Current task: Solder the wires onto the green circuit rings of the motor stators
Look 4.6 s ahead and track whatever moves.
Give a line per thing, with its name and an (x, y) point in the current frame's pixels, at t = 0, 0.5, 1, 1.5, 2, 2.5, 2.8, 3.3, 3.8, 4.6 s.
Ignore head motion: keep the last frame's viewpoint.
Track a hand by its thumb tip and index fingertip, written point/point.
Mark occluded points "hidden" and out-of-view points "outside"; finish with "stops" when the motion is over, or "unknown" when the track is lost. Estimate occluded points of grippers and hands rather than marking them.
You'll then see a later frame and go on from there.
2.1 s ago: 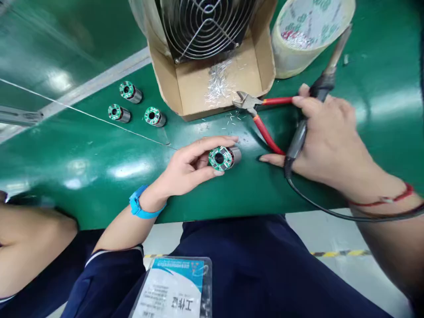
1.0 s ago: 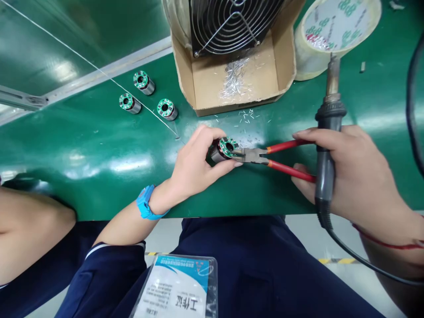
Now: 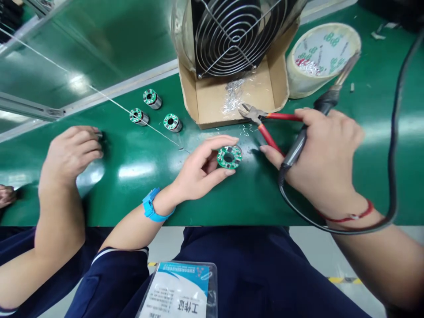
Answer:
black soldering iron: (317, 113) (276, 155) (280, 157) (283, 156) (287, 155) (288, 154) (284, 157) (285, 154) (260, 169) (276, 168)
motor stator with green ring: (229, 157) (235, 162) (237, 162) (241, 160) (244, 164) (243, 165) (243, 165) (238, 161) (237, 180) (226, 169)
left hand: (237, 174)/(235, 145) (236, 185)/(244, 138) (247, 182)/(254, 148) (246, 178)/(247, 150) (244, 181)/(256, 152) (242, 182)/(260, 149) (248, 182)/(255, 157) (244, 180)/(244, 151) (244, 184)/(237, 177) (238, 178)/(232, 161)
right hand: (259, 147)/(296, 112) (235, 177)/(250, 141) (243, 177)/(264, 142) (244, 179)/(271, 143) (241, 185)/(275, 145) (241, 186)/(276, 147) (241, 185)/(271, 146) (249, 174)/(269, 142) (240, 174)/(234, 165) (250, 169)/(255, 153)

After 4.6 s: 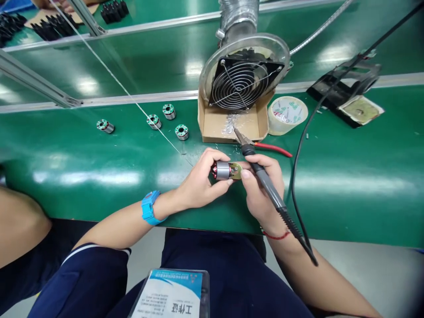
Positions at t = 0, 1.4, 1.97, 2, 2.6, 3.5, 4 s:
black soldering iron: (260, 172) (279, 178) (267, 181) (261, 182) (224, 205) (219, 230) (267, 239)
motor stator with green ring: (224, 170) (237, 188) (222, 181) (222, 183) (212, 200) (212, 204) (215, 198)
left hand: (232, 180)/(230, 164) (243, 194)/(232, 190) (230, 180)/(228, 177) (229, 182)/(228, 179) (209, 207)/(207, 207) (212, 233)/(209, 232) (214, 234)/(209, 234)
right hand: (242, 171)/(246, 161) (256, 170)/(254, 164) (222, 199)/(243, 184) (220, 198)/(240, 183) (213, 211)/(201, 198) (214, 244)/(203, 238) (268, 247)/(267, 232)

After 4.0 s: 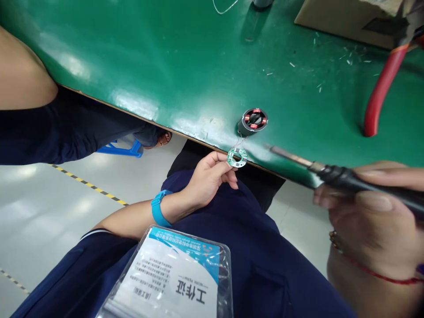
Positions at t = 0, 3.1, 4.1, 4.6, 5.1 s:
left hand: (238, 162)/(228, 164) outside outside outside (201, 124)/(205, 123)

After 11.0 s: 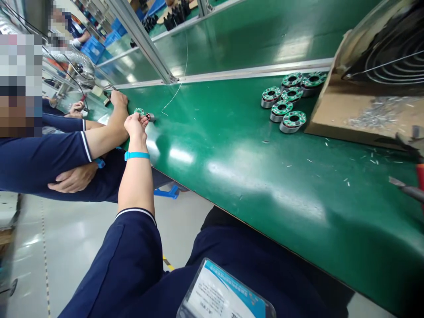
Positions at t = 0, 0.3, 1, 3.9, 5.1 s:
red-handled side cutters: (417, 159) (417, 159) (373, 164) outside outside
motor stator with green ring: (270, 97) (270, 97) (270, 97) hidden (346, 189)
thin silver solder wire: (176, 94) (176, 94) (176, 94) (176, 94) (244, 105)
left hand: (138, 114)/(139, 114) (137, 114)/(141, 116) outside unknown

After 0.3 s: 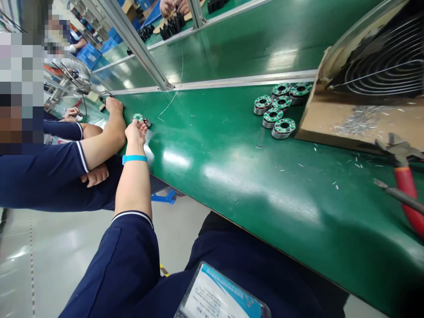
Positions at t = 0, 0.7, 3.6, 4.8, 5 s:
red-handled side cutters: (405, 161) (362, 167) (414, 153) stops
motor stator with green ring: (262, 105) (262, 105) hidden (337, 193) (338, 193)
thin silver solder wire: (172, 100) (172, 100) (172, 100) (239, 112) (240, 113)
left hand: (135, 120)/(139, 121) outside unknown

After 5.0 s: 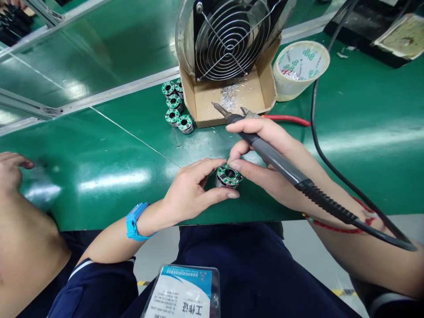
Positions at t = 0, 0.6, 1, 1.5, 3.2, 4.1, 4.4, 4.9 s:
black soldering iron: (266, 150) (241, 158) (253, 156) (280, 182) (289, 164) (299, 128) (301, 120) (284, 146)
red-handled side cutters: (258, 117) (258, 117) (258, 117) (258, 117) (258, 117) (258, 117) (262, 131) (252, 163)
motor stator with green ring: (229, 177) (224, 163) (223, 157) stops
thin silver solder wire: (136, 137) (128, 121) (130, 116) (144, 118) (141, 125) stops
left hand: (245, 195)/(235, 167) (220, 172)/(220, 161) (205, 157)/(206, 160) (203, 160)/(207, 166) (220, 167)/(229, 149) (221, 167)/(229, 148) (223, 167)/(224, 152) (225, 165)/(217, 156)
right hand: (230, 162)/(226, 133) (219, 170)/(219, 140) (236, 160)/(222, 134) (270, 180)/(269, 166) (280, 162)/(270, 156) unknown

